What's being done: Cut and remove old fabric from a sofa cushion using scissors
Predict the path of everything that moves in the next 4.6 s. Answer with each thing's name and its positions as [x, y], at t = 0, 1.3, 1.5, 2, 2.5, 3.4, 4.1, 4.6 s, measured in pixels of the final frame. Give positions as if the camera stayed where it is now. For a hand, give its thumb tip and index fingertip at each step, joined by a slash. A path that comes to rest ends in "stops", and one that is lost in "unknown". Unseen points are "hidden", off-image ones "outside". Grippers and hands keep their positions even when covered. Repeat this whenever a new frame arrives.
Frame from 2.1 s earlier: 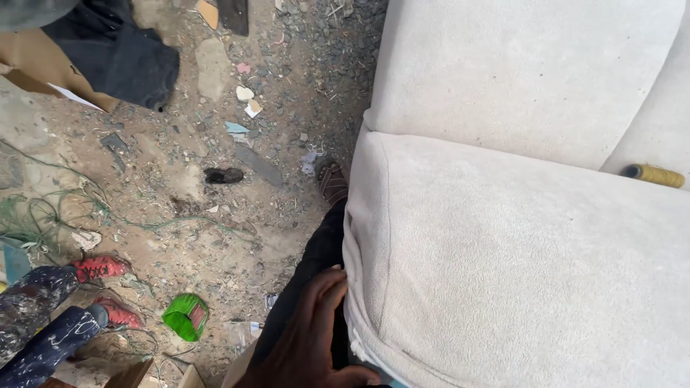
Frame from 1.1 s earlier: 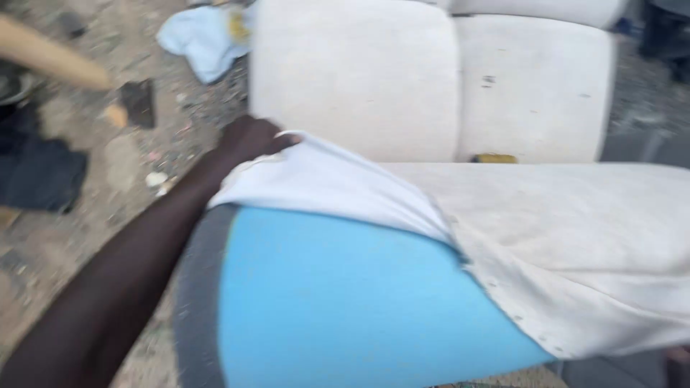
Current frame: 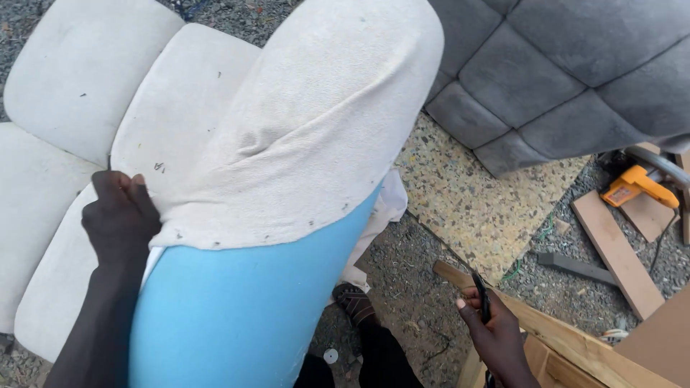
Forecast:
large black-handled scissors: [484, 313] [471, 109] [438, 73] [375, 50] [353, 70] [356, 76] [338, 54] [337, 52]
white fabric sofa cover: [296, 151] [315, 107] stops
right hand: [461, 302]/[462, 295] [464, 104]/[465, 113] [431, 63]/[432, 79] [362, 46]/[370, 59] [330, 74]/[348, 84] [333, 71]/[350, 90] [316, 73]/[336, 70] [311, 75]/[332, 72]

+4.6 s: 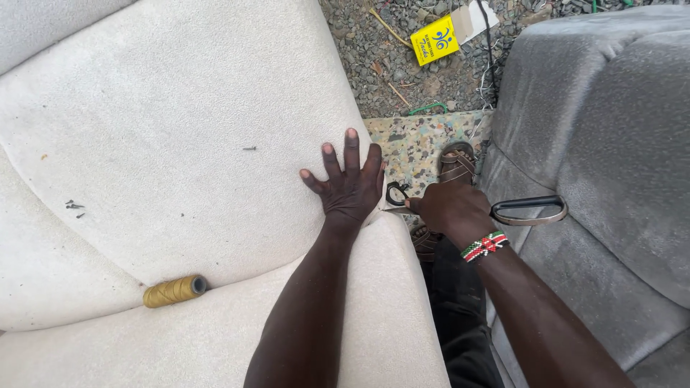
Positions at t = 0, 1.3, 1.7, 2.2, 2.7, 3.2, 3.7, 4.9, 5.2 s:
large black-handled scissors: [466, 208] [460, 205] [463, 197] [460, 197] [450, 205] [416, 201] [401, 198] [429, 177] [463, 187]
right hand: [408, 196]/[435, 207] [409, 205]/[435, 212] [419, 194]/[435, 196] [410, 197]/[432, 206] [410, 216]/[424, 209] [381, 210]/[405, 196] [381, 205]/[390, 193] [406, 190]/[422, 176] [429, 180]/[438, 183]

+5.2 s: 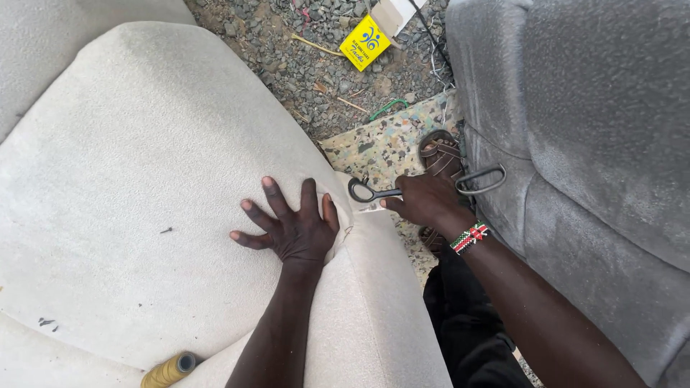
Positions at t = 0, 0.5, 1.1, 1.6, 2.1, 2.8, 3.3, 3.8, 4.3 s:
large black-handled scissors: [423, 192] [413, 199] [435, 193] [406, 208] [405, 191] [175, 154] stops
white fabric sofa cover: [345, 350] [345, 350] [345, 350] [345, 350] [345, 350] [349, 323] [347, 323] [359, 311] [360, 320]
left hand: [323, 196]/[310, 186] [315, 195]/[310, 190] [317, 196]/[310, 190] [348, 218]/[316, 192] [352, 212]/[334, 197] [197, 131]/[168, 136] [200, 139]/[172, 134] stops
right hand: [383, 196]/[399, 194] [364, 200]/[393, 208] [386, 186]/[418, 208] [369, 204]/[384, 210] [395, 187]/[396, 187] [355, 222]/[355, 216] [350, 212]/[348, 203] [376, 182]/[382, 181] [347, 214]/[350, 202]

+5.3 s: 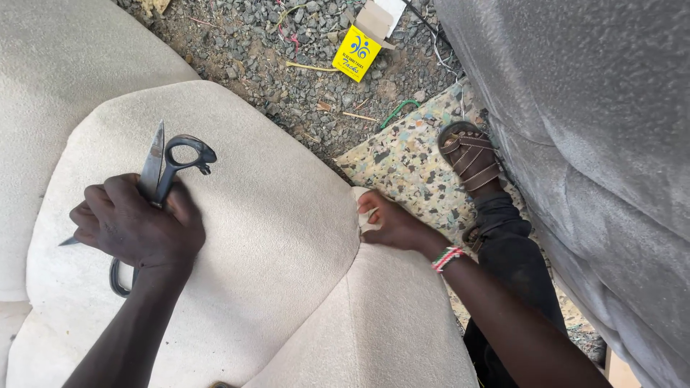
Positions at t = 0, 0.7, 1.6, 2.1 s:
right hand: [362, 230]/[363, 202] [357, 226]/[360, 213] [368, 228]/[365, 218] [376, 198]/[369, 193]

